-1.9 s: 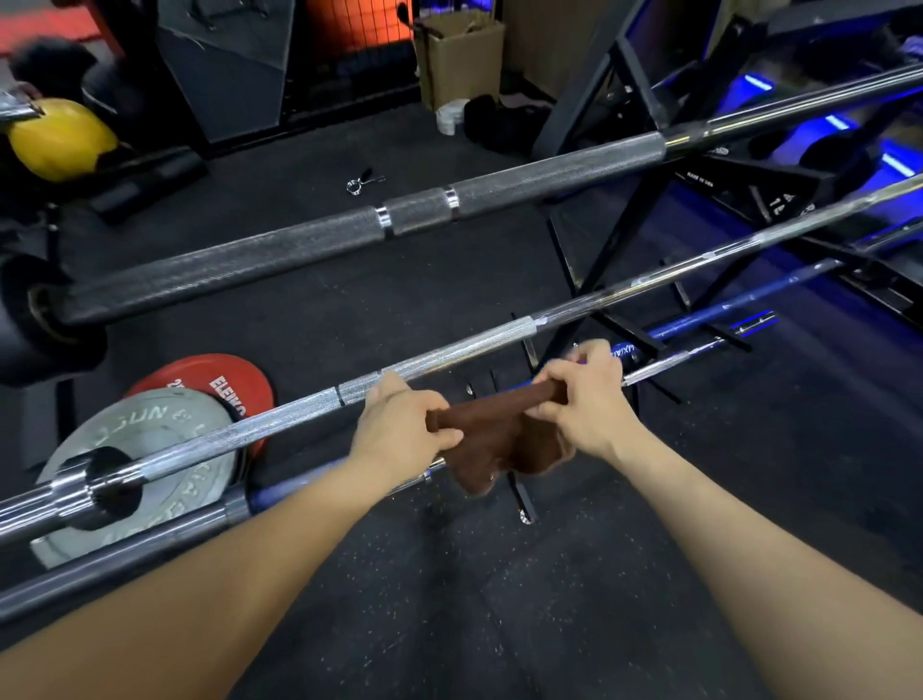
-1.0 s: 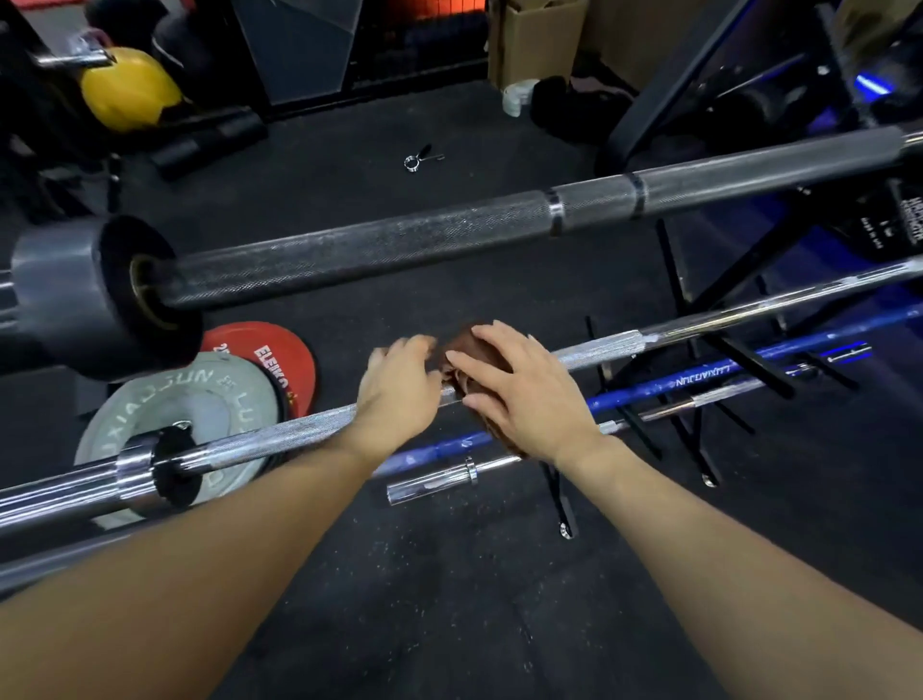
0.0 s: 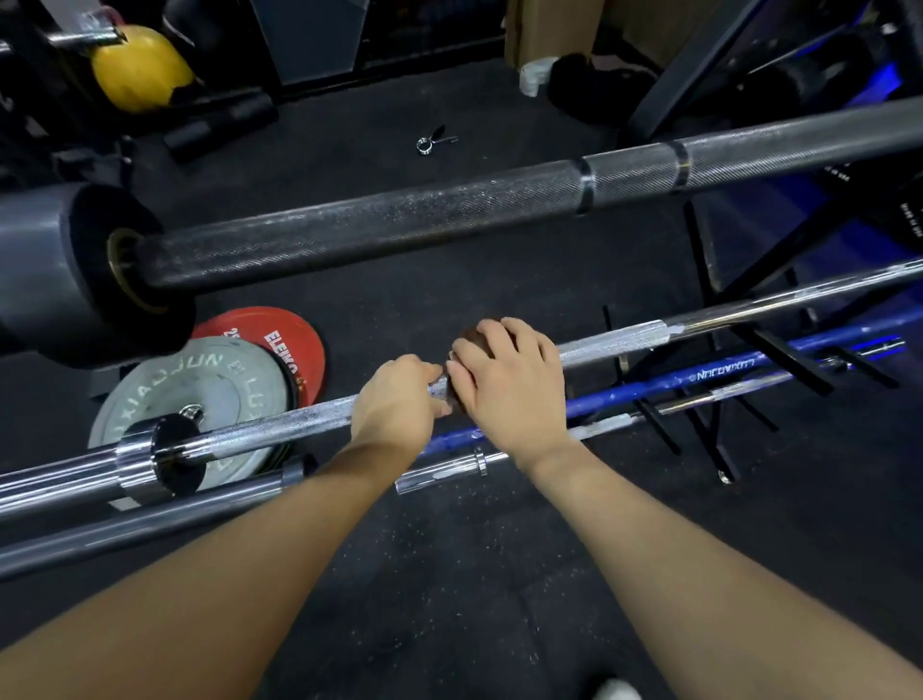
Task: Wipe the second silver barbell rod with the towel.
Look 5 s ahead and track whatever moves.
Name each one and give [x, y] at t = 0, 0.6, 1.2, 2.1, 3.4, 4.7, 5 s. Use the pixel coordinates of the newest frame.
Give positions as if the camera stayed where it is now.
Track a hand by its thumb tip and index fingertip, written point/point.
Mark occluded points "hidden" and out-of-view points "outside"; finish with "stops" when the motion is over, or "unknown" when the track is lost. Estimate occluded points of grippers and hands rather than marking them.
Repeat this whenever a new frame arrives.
brown towel: [483, 368] [526, 369] [617, 346] [568, 366] [537, 372] [563, 360] [631, 340]
left hand: [442, 400]/[444, 381] [438, 406]/[431, 379] [437, 406]/[427, 371] [441, 403]/[435, 382] [450, 391]/[441, 365] [506, 384]/[483, 358] [524, 365]/[509, 356]
right hand: [463, 360]/[471, 361] [507, 350]/[508, 349] [537, 376]/[516, 332] [514, 350]/[530, 349] [470, 330]/[476, 337] [529, 350]/[532, 334] [594, 329]/[595, 318]

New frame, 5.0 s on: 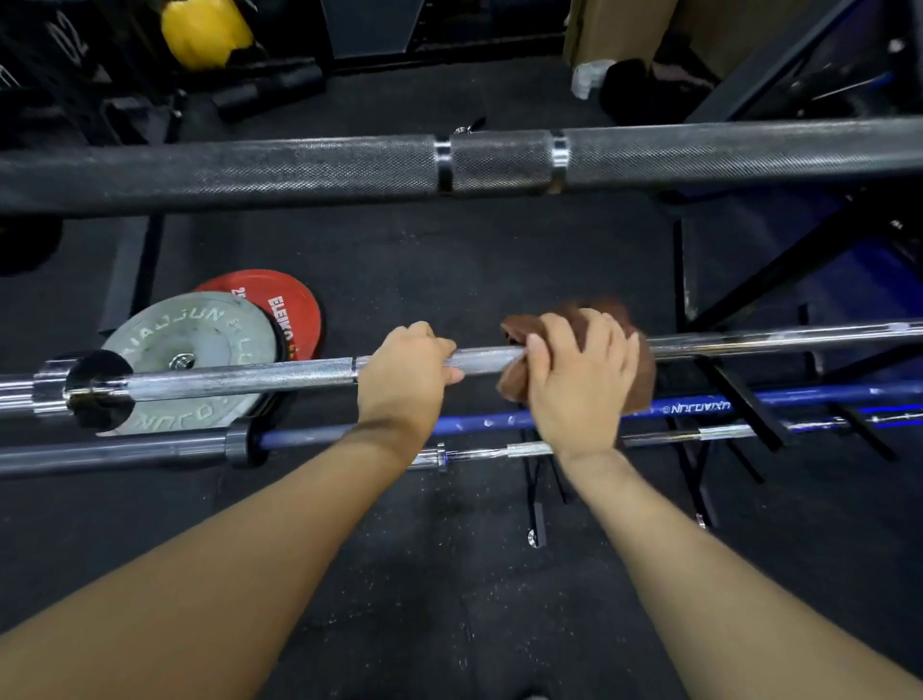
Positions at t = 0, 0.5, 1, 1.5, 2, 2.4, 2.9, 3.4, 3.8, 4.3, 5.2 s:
brown towel: [574, 355] [594, 353] [634, 347] [611, 343] [617, 345] [627, 347] [575, 356] [569, 358] [558, 357] [551, 358] [621, 347]
left hand: [455, 362]/[447, 351] [459, 359]/[444, 352] [494, 365]/[483, 336] [499, 363]/[481, 351] [499, 364]/[483, 345] [500, 365]/[482, 349] [501, 362]/[484, 343] [500, 360]/[488, 344] [496, 360]/[486, 339] [448, 374]/[448, 331] [451, 362]/[440, 355]
right hand: [534, 337]/[545, 327] [554, 343]/[563, 330] [601, 361]/[609, 326] [578, 357]/[587, 325] [580, 359]/[583, 326] [595, 344]/[603, 315] [556, 365]/[570, 325] [551, 362]/[567, 325] [539, 363]/[558, 325] [528, 374]/[540, 326] [622, 366]/[615, 324]

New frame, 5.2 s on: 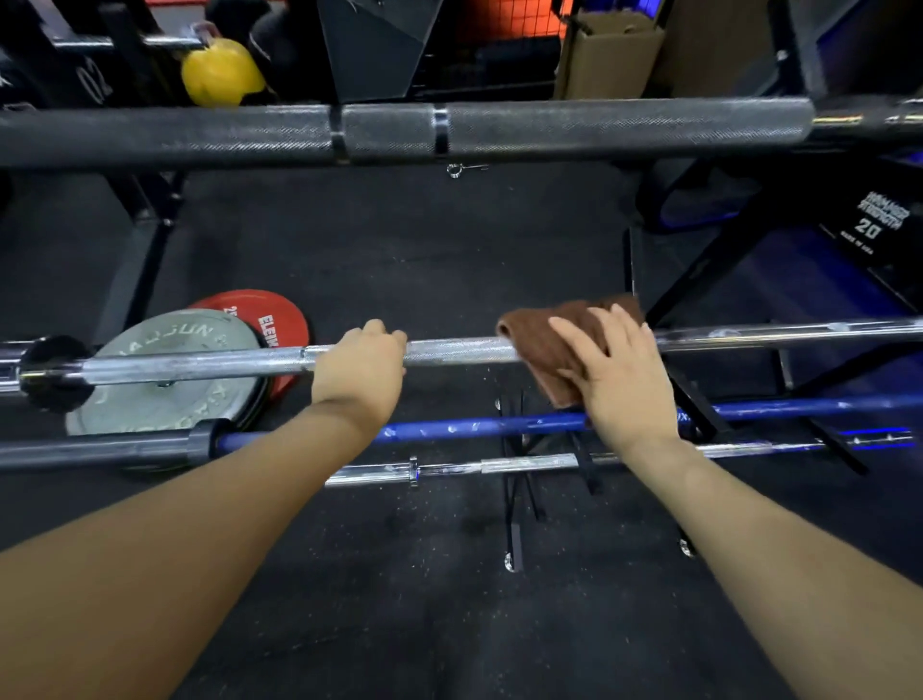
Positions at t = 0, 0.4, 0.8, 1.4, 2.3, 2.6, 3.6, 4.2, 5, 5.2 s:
brown towel: [568, 346] [583, 341] [566, 345] [617, 359] [646, 373] [746, 384] [781, 350] [792, 347] [785, 337] [819, 339]
left hand: [398, 356]/[390, 350] [401, 356]/[384, 346] [509, 360]/[494, 319] [522, 344]/[516, 338] [521, 345]/[517, 342] [517, 347]/[515, 343] [622, 348]/[600, 317] [630, 347]/[605, 339] [628, 355]/[603, 326] [639, 356]/[610, 321]
right hand: [570, 364]/[562, 323] [597, 341]/[580, 313] [587, 406]/[572, 357] [633, 361]/[591, 363] [643, 336]/[607, 335] [736, 363]/[704, 354] [786, 342]/[764, 327] [758, 320]/[748, 324] [756, 336]/[740, 306] [772, 333]/[759, 306]

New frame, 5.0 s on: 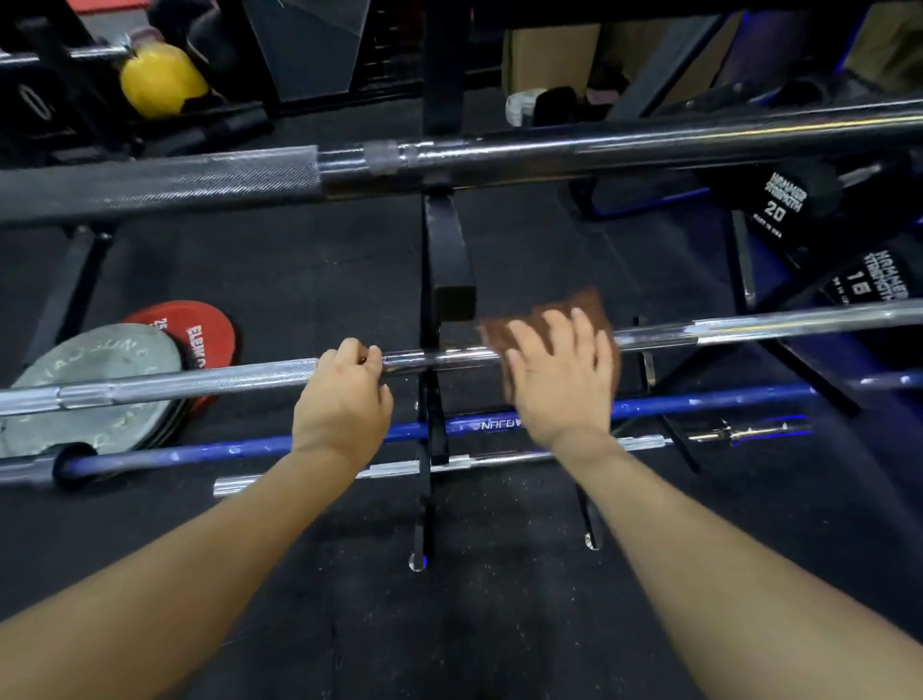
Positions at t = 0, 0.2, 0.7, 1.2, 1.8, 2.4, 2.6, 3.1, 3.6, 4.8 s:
brown towel: [551, 346] [582, 347] [587, 343] [641, 340] [607, 340] [595, 340] [625, 344] [614, 350] [625, 358] [704, 349]
left hand: [381, 374]/[372, 343] [392, 374]/[379, 338] [438, 381]/[443, 330] [466, 378]/[475, 344] [455, 389]/[468, 382] [466, 403]/[473, 383] [449, 411]/[466, 389] [443, 416]/[464, 386] [474, 382]/[468, 373] [568, 401]/[583, 369]
right hand: [517, 347]/[516, 316] [533, 344]/[534, 315] [545, 344]/[540, 316] [599, 345]/[595, 310] [588, 351]/[573, 309] [592, 359]/[581, 314] [617, 359]/[605, 315] [598, 338]/[599, 323] [633, 329]/[624, 312] [717, 311]/[709, 314]

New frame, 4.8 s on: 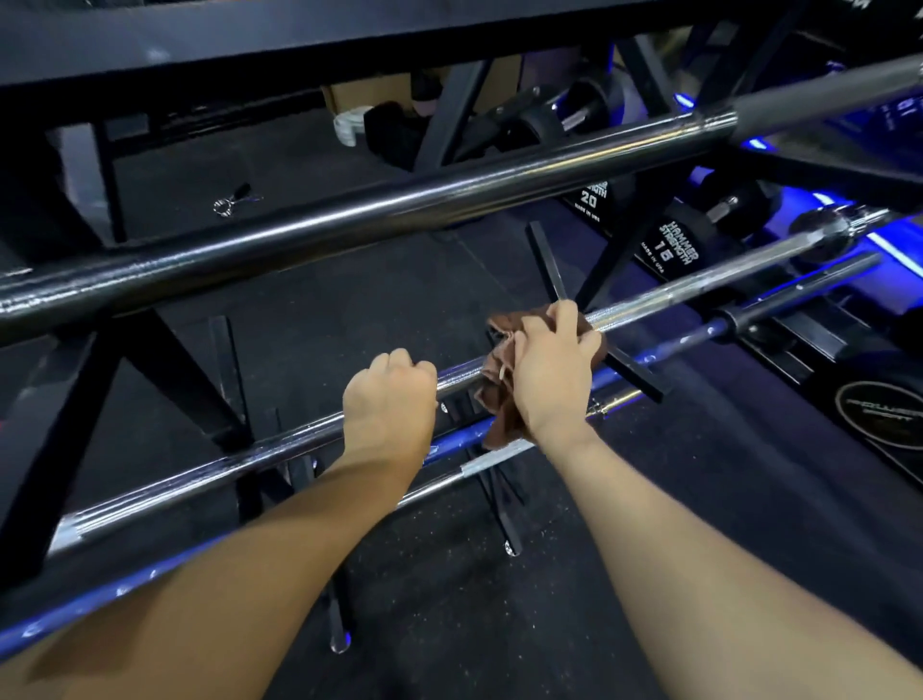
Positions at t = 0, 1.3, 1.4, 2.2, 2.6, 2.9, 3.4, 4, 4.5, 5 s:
brown towel: [526, 368] [516, 367] [522, 361] [518, 366] [508, 355] [524, 362] [532, 359] [515, 361] [557, 337] [559, 332]
left hand: [412, 456]/[414, 423] [460, 367]/[462, 360] [475, 361]/[463, 357] [471, 363]/[464, 353] [472, 365]/[465, 359] [475, 360]/[465, 350] [481, 362]/[467, 351] [462, 365]/[461, 359] [472, 367]/[459, 369] [472, 365]/[462, 363]
right hand: [527, 329]/[524, 332] [491, 323]/[506, 331] [499, 348]/[507, 345] [501, 328]/[500, 321] [490, 312]/[501, 317] [501, 325]/[511, 326] [510, 325]/[516, 329] [490, 330]/[497, 340] [520, 356]/[512, 340] [532, 369]/[513, 342]

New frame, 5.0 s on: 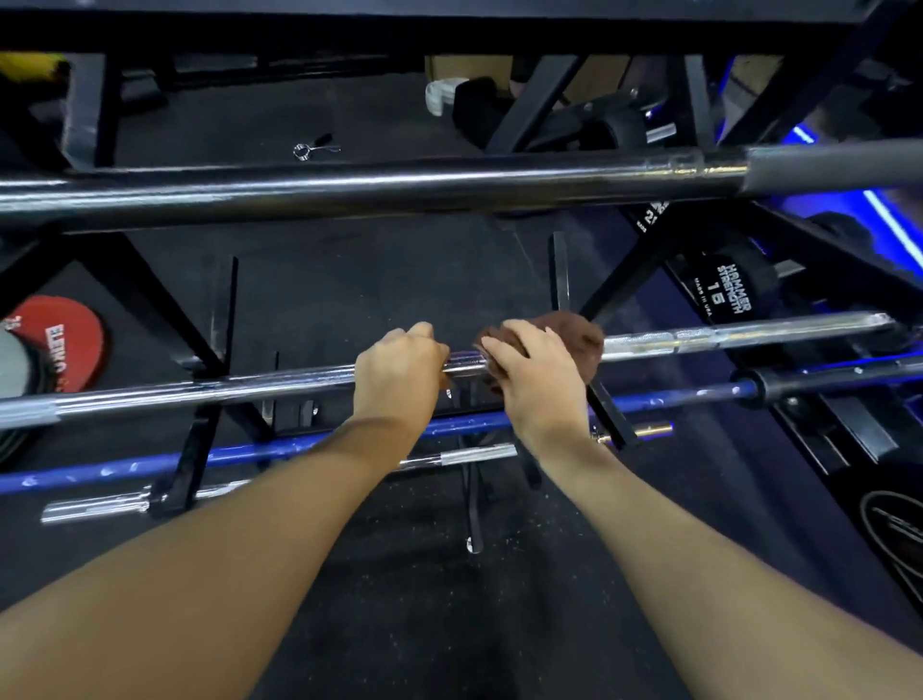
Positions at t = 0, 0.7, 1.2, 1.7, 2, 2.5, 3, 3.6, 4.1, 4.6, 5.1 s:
brown towel: [542, 352] [583, 392] [633, 379] [654, 337] [661, 339] [654, 342] [668, 338] [700, 330] [654, 340] [642, 336] [646, 339]
left hand: [442, 362]/[435, 358] [502, 344]/[484, 326] [551, 349]/[552, 329] [544, 347]/[538, 344] [546, 346]/[532, 349] [544, 342]/[528, 345] [539, 344]/[524, 345] [614, 351]/[612, 339] [595, 376]/[605, 326] [602, 365]/[614, 328] [602, 362]/[614, 329]
right hand: [506, 382]/[493, 351] [603, 406]/[563, 384] [666, 350]/[611, 342] [597, 341]/[604, 339] [622, 339]/[627, 331] [630, 350]/[619, 334] [645, 353]/[633, 345] [701, 317]/[699, 271] [635, 316]/[631, 301] [618, 304]/[608, 302] [619, 309]/[609, 300]

